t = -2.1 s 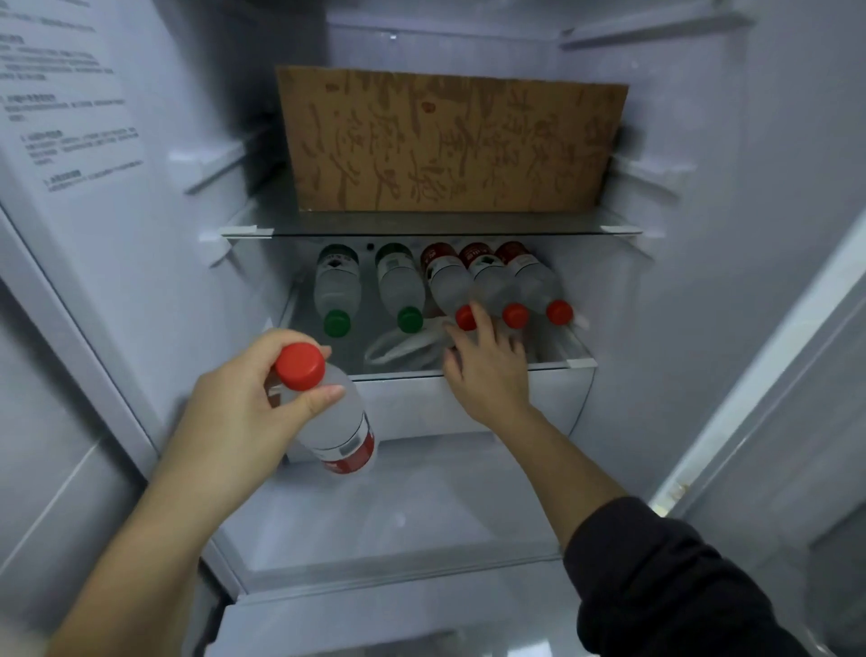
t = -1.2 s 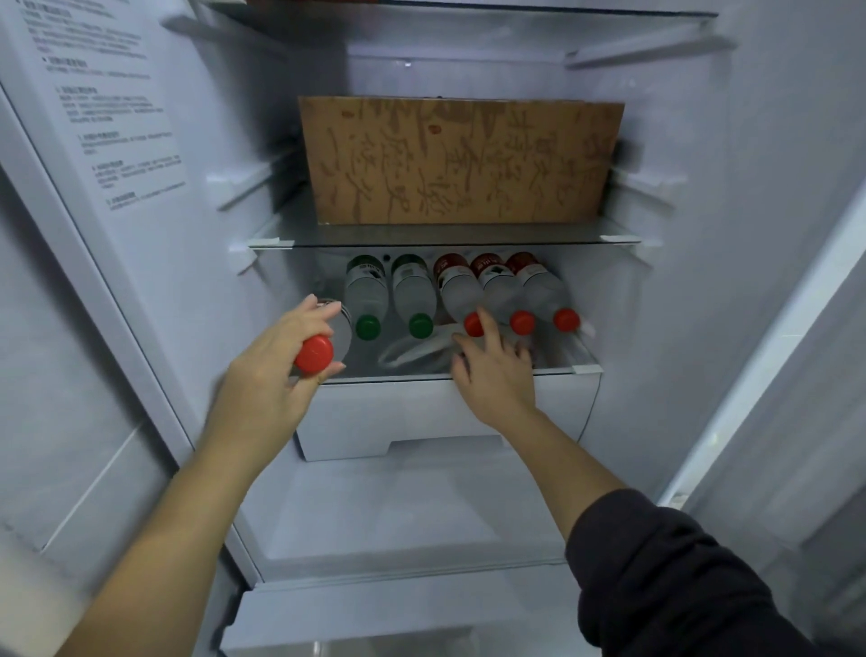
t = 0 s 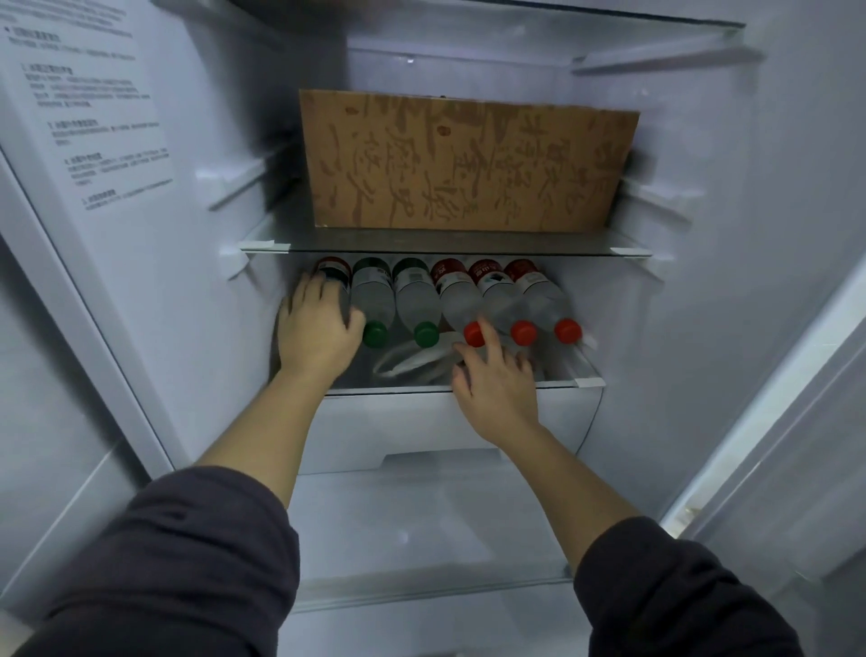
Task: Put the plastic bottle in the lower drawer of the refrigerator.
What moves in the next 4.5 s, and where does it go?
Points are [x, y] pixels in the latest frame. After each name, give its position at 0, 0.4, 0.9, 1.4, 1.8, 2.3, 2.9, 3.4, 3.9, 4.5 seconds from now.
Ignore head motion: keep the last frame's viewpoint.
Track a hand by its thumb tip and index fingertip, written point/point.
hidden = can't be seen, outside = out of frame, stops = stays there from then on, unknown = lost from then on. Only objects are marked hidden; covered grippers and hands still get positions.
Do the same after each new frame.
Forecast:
left hand: [348, 310]/[334, 291] [336, 293]/[332, 306] [383, 297]/[368, 296] [431, 311]/[410, 300] [472, 327]/[451, 293] [484, 335]/[471, 289] [521, 332]/[492, 297] [499, 383]/[470, 336] outside/[562, 562] unknown
right hand: [460, 366]/[461, 349] [460, 369]/[462, 349] [459, 369]/[462, 346] [456, 366]/[453, 333] [510, 361]/[515, 327] [530, 358]/[563, 323] [520, 373]/[547, 325] [530, 443]/[549, 397] outside unknown

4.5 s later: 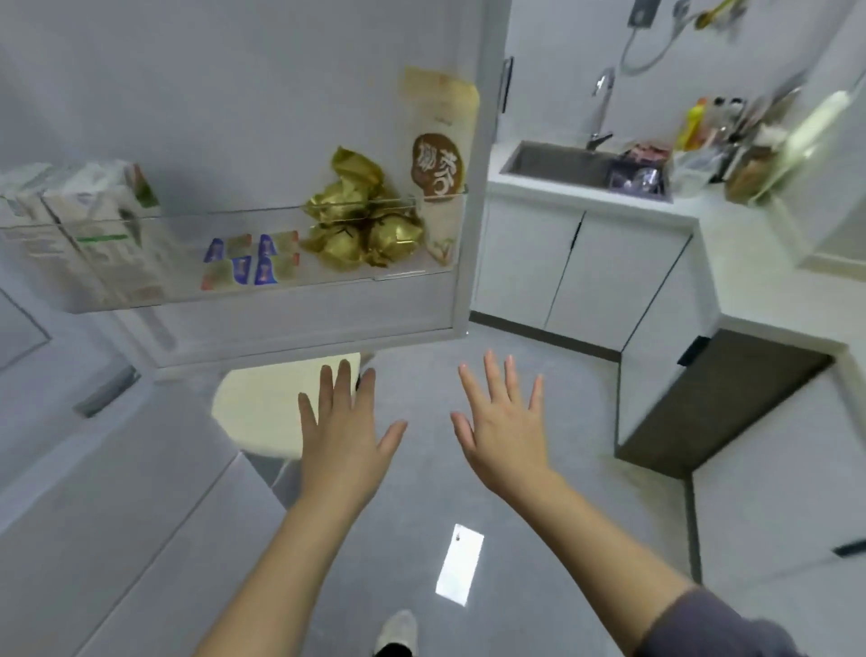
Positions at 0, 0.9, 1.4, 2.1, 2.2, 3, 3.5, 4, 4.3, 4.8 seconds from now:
left hand: [401, 410]/[366, 361] outside outside outside unknown
right hand: [453, 407]/[463, 358] outside outside unknown

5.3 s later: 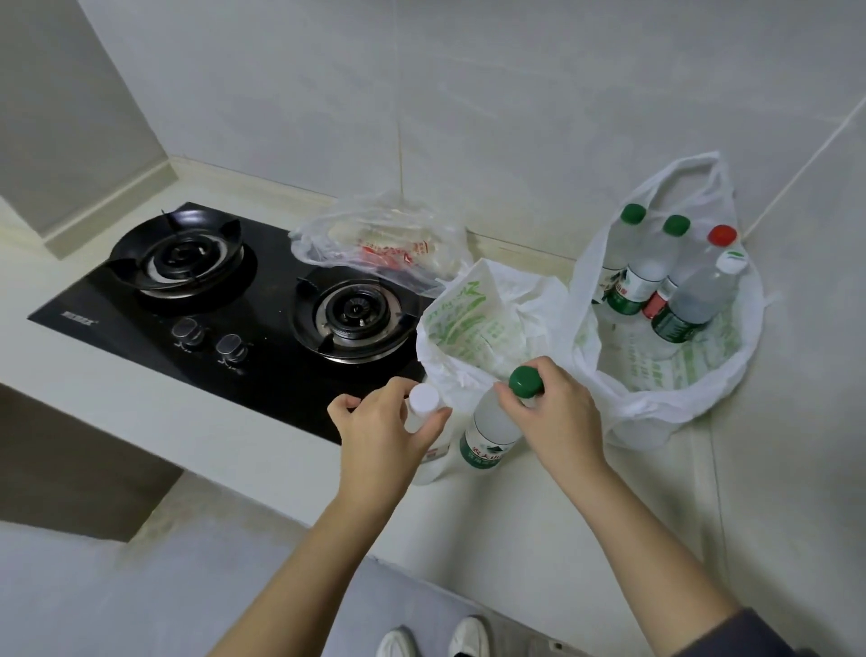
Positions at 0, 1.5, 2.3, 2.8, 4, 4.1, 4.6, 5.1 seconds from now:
white-capped water bottle with orange-red label: [429, 440] [422, 437] [351, 297] [80, 357] hidden hidden hidden hidden
green-capped water bottle: [497, 423] [489, 421] [468, 266] [279, 274] hidden hidden hidden hidden
left hand: [444, 406]/[420, 398] [441, 471]/[415, 427] [400, 378]/[350, 316] [194, 421]/[83, 385] unknown
right hand: [498, 385]/[523, 384] [458, 460]/[479, 433] [422, 350]/[456, 295] [249, 381]/[265, 304] unknown

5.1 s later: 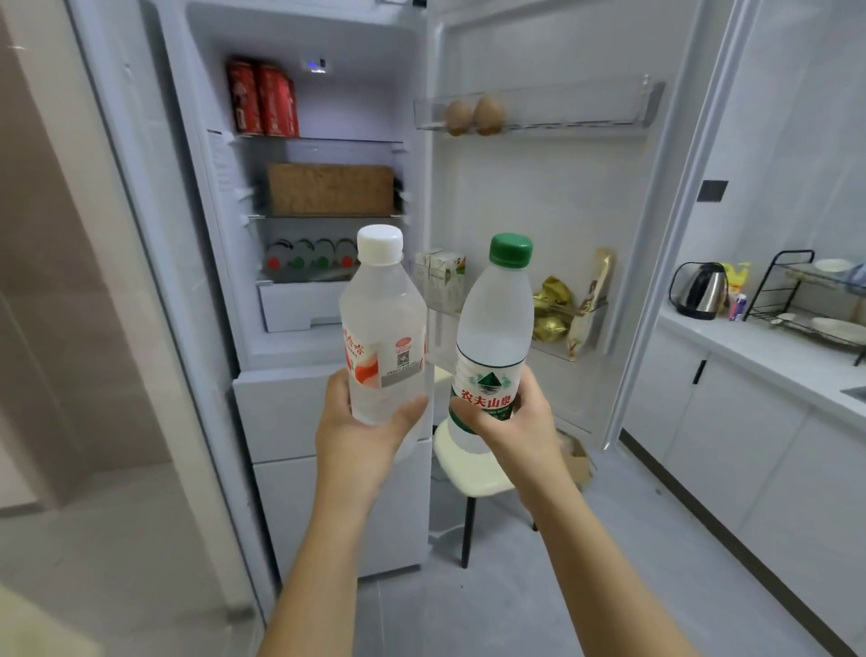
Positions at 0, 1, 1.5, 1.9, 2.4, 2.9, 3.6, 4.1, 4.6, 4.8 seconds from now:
white-capped water bottle with orange-red label: [384, 339] [346, 312] [315, 270] [305, 283] [309, 290] [313, 297] [315, 298] [312, 289] stops
green-capped water bottle: [492, 344] [435, 320] [383, 277] [366, 284] [359, 278] [352, 289] [354, 294] [345, 284] [349, 275] [353, 243]
left hand: [423, 398]/[379, 365] [380, 351]/[345, 334] [335, 299]/[312, 287] [324, 307]/[302, 295] [327, 306]/[307, 299] [325, 311]/[310, 302] [325, 312]/[312, 304] [326, 259]/[319, 254] [322, 260]/[318, 262] [322, 260]/[317, 262]
right hand: [452, 405]/[480, 363] [411, 368]/[429, 342] [363, 310]/[380, 292] [350, 314]/[364, 300] [345, 303]/[358, 289] [337, 312]/[352, 300] [340, 316]/[354, 307] [339, 258]/[352, 266] [360, 258]/[366, 260] [369, 224]/[371, 235]

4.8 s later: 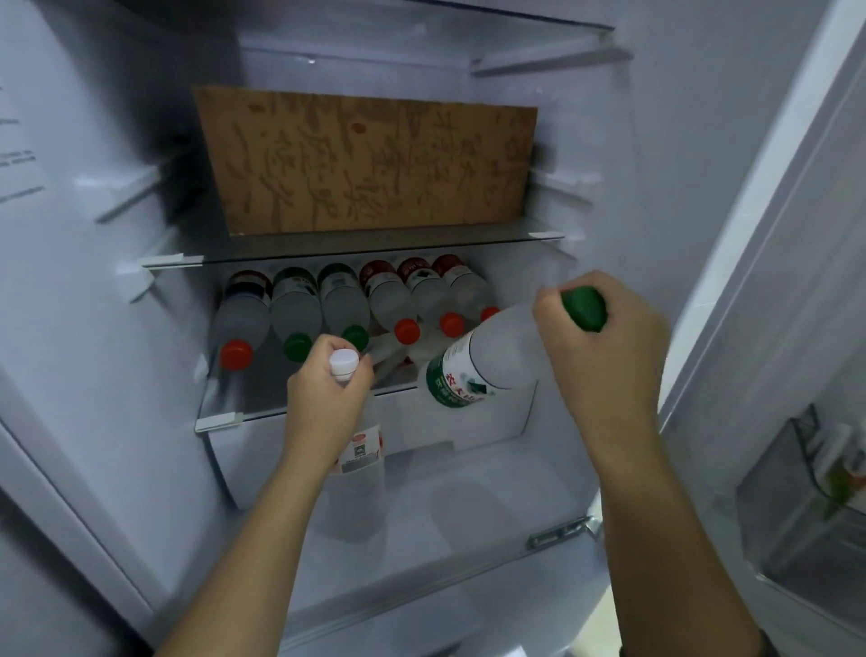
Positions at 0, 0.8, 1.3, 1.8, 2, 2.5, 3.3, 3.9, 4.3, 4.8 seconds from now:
white-capped water bottle with orange-red label: [352, 450] [353, 449] [354, 446] [354, 447] [354, 444] [350, 426] [434, 373] [435, 338] [464, 324] [430, 300]
green-capped water bottle: [503, 352] [487, 293] [461, 274] stops
left hand: [368, 357]/[359, 364] [366, 358]/[356, 366] [366, 359]/[358, 366] [367, 363]/[356, 365] [372, 387]/[357, 379] [386, 446]/[341, 390] [408, 420]/[386, 358] [374, 358]/[384, 289] [409, 339]/[428, 263] [410, 308]/[408, 269]
right hand: [547, 290]/[556, 325] [512, 299]/[520, 293] [466, 277]/[479, 263] [463, 280]/[479, 256] [467, 301]/[471, 278] [324, 378]/[348, 355] [484, 325]/[481, 353] [491, 347]/[487, 310] [499, 348]/[514, 312] [449, 323]/[463, 296]

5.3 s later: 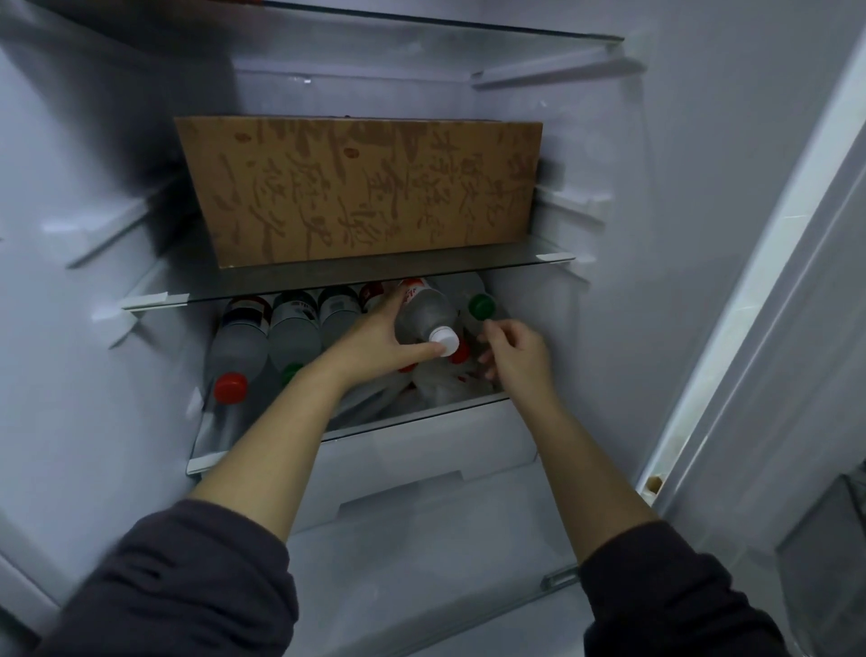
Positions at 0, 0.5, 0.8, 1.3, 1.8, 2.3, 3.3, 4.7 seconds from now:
left hand: [450, 344]/[432, 292] [446, 326]/[441, 290] [445, 328]/[439, 295] [423, 374]/[406, 279] [415, 394]/[380, 326] [557, 569]/[507, 472] unknown
right hand: [488, 323]/[482, 329] [476, 309]/[487, 301] [471, 308]/[486, 295] [469, 359]/[494, 295] [482, 395]/[505, 348] [571, 586]/[583, 510] unknown

